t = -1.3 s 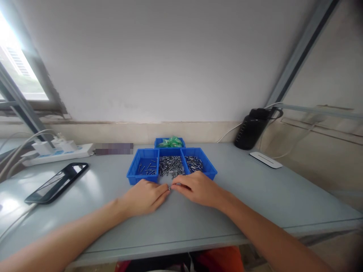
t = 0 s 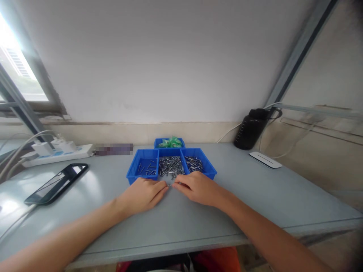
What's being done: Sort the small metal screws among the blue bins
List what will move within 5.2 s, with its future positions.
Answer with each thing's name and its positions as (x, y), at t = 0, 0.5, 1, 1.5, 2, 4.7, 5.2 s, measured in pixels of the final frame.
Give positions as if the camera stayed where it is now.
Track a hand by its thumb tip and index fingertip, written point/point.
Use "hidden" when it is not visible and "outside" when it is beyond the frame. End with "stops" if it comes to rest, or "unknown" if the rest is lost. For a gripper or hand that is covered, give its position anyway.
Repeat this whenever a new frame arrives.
left hand: (167, 190)/(161, 194) (166, 189)/(161, 191) (166, 189)/(161, 192) (166, 195)/(161, 197) (166, 198)/(158, 200) unknown
right hand: (175, 185)/(181, 191) (175, 185)/(184, 195) (186, 182)/(177, 188) (186, 170)/(181, 171) (179, 185)/(175, 184) (177, 187)/(174, 191) (176, 187)/(174, 190)

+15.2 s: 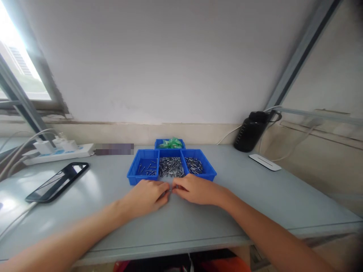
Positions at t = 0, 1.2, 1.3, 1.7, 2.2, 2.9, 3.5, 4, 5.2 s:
left hand: (167, 193)/(164, 196) (169, 194)/(165, 197) (169, 194)/(165, 196) (169, 189)/(164, 193) (171, 193)/(170, 193) (168, 191)/(164, 195) (169, 187)/(165, 190) (159, 173)/(151, 176) (170, 204)/(163, 205)
right hand: (176, 191)/(177, 193) (180, 195)/(177, 194) (180, 195)/(177, 194) (176, 189)/(177, 193) (175, 192)/(177, 198) (175, 192)/(176, 192) (176, 190)/(178, 194) (176, 194)/(170, 184) (176, 193)/(170, 188)

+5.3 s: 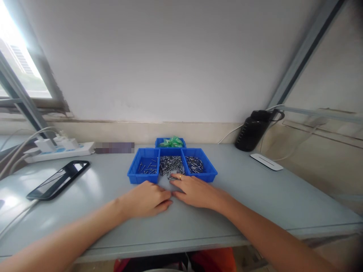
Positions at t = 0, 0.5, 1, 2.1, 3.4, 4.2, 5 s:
small metal screw: hidden (171, 182) (173, 186) (173, 197) (172, 189) stops
left hand: (169, 203)/(163, 204) (170, 203)/(163, 204) (169, 202)/(163, 203) (169, 201)/(167, 199) (167, 194)/(163, 194) (169, 190)/(165, 192) (169, 191)/(166, 193)
right hand: (176, 193)/(170, 187) (176, 190)/(170, 186) (177, 188)/(173, 191) (177, 198)/(174, 197) (178, 194)/(172, 179) (180, 192)/(181, 195) (179, 193)/(181, 195)

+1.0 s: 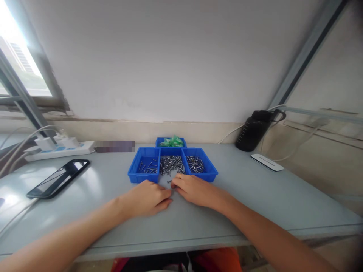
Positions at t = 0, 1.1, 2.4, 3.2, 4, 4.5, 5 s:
small metal screw: (173, 186) (173, 197) (172, 189) stops
left hand: (169, 201)/(163, 202) (170, 200)/(168, 198) (167, 193)/(163, 194) (170, 189)/(165, 191) (169, 190)/(166, 192) (169, 193)/(164, 196) (170, 194)/(167, 193)
right hand: (178, 187)/(174, 190) (178, 197)/(175, 197) (179, 194)/(173, 178) (181, 192)/(181, 195) (180, 192)/(181, 194) (174, 191)/(175, 192) (176, 190)/(176, 191)

